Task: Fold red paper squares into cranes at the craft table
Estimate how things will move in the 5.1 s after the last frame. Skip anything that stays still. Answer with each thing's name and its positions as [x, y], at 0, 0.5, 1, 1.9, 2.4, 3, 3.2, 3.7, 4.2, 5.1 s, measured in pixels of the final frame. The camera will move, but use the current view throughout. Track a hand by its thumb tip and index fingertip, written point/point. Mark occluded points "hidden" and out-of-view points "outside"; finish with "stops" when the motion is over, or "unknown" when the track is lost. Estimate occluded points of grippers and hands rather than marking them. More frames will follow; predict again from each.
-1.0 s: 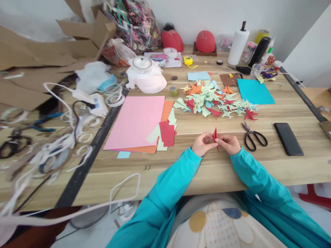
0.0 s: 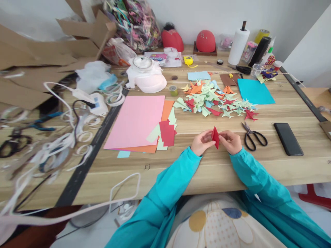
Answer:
red origami paper: [216, 137] [217, 139] [216, 141] [216, 138] [214, 139] [215, 140] [215, 140] [217, 141] [214, 144] [214, 140]
left hand: [217, 143]/[214, 131] [216, 144]/[215, 134] [212, 139]/[214, 134] [213, 137]/[215, 134] [214, 138]/[212, 130] [215, 138]/[214, 136] [215, 138]/[215, 137] [217, 141]/[216, 141] [215, 139]/[215, 140] [217, 139]/[215, 138]
right hand: [219, 137]/[218, 135] [218, 139]/[217, 134] [220, 137]/[217, 134] [220, 135]/[217, 132] [214, 141]/[214, 137] [214, 142]/[213, 142] [213, 142]/[213, 142] [213, 142]/[212, 141] [214, 143]/[212, 144] [218, 137]/[215, 139]

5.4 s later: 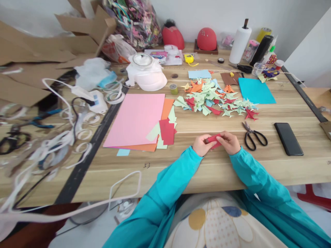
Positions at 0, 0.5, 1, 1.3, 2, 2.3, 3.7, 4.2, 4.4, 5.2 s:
left hand: [220, 142]/[216, 141] [222, 148]/[216, 144] [218, 140]/[216, 143] [217, 139]/[215, 143] [217, 140]/[211, 143] [217, 138]/[208, 143] [216, 136]/[217, 137] [217, 138]/[217, 136] [214, 135]/[215, 135] [216, 138]/[216, 133]

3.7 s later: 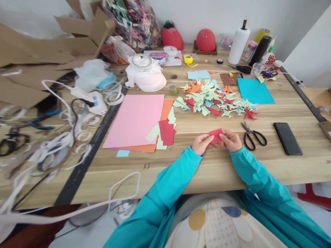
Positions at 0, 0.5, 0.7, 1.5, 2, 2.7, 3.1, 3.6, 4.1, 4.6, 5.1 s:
left hand: [216, 137]/[217, 137] [216, 138]/[217, 136] [213, 135]/[214, 136] [215, 138]/[216, 133] [213, 137]/[211, 132] [219, 146]/[214, 130] [214, 134]/[212, 134] [217, 138]/[215, 139] [216, 141]/[217, 130] [217, 141]/[218, 131] [220, 146]/[218, 135]

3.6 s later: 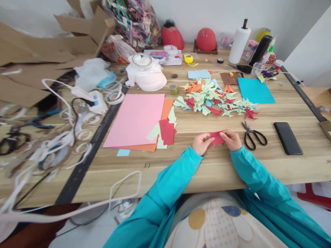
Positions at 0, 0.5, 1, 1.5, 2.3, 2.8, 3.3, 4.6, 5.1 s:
red origami paper: [217, 138] [218, 138] [219, 137] [218, 136] [215, 132] [216, 134] stops
left hand: [218, 138]/[216, 138] [216, 140]/[217, 130] [217, 140]/[218, 131] [220, 145]/[219, 135] [216, 138]/[214, 131] [219, 141]/[216, 133] [214, 136]/[212, 134] [216, 138]/[209, 138] [219, 140]/[211, 139]

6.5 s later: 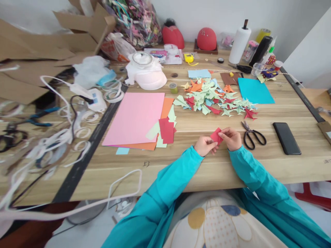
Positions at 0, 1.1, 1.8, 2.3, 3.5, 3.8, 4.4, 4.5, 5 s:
right hand: [218, 133]/[221, 134] [219, 134]/[223, 131] [219, 133]/[223, 131] [220, 132]/[225, 130] [217, 136]/[220, 140] [216, 137]/[219, 141] [217, 135]/[221, 141] [215, 137]/[218, 143] [218, 134]/[221, 142]

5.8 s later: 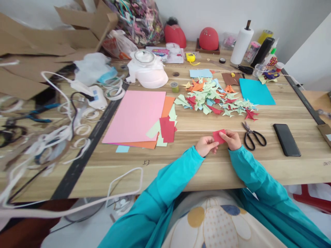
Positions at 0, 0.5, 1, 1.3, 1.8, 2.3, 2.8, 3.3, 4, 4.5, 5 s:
left hand: [222, 143]/[217, 145] [223, 144]/[219, 146] [220, 145]/[218, 144] [221, 144]/[218, 144] [223, 142]/[219, 138] [224, 143]/[218, 142] [223, 141]/[219, 146] [223, 143]/[218, 148] [223, 144]/[222, 149] [225, 147]/[219, 154] [222, 144]/[216, 150]
right hand: [220, 133]/[221, 138] [222, 131]/[223, 137] [224, 129]/[222, 136] [223, 131]/[223, 137] [219, 134]/[219, 140] [219, 134]/[216, 142] [218, 135]/[215, 140] [217, 138]/[216, 145] [218, 139]/[215, 149] [219, 135]/[224, 147] [219, 135]/[225, 146]

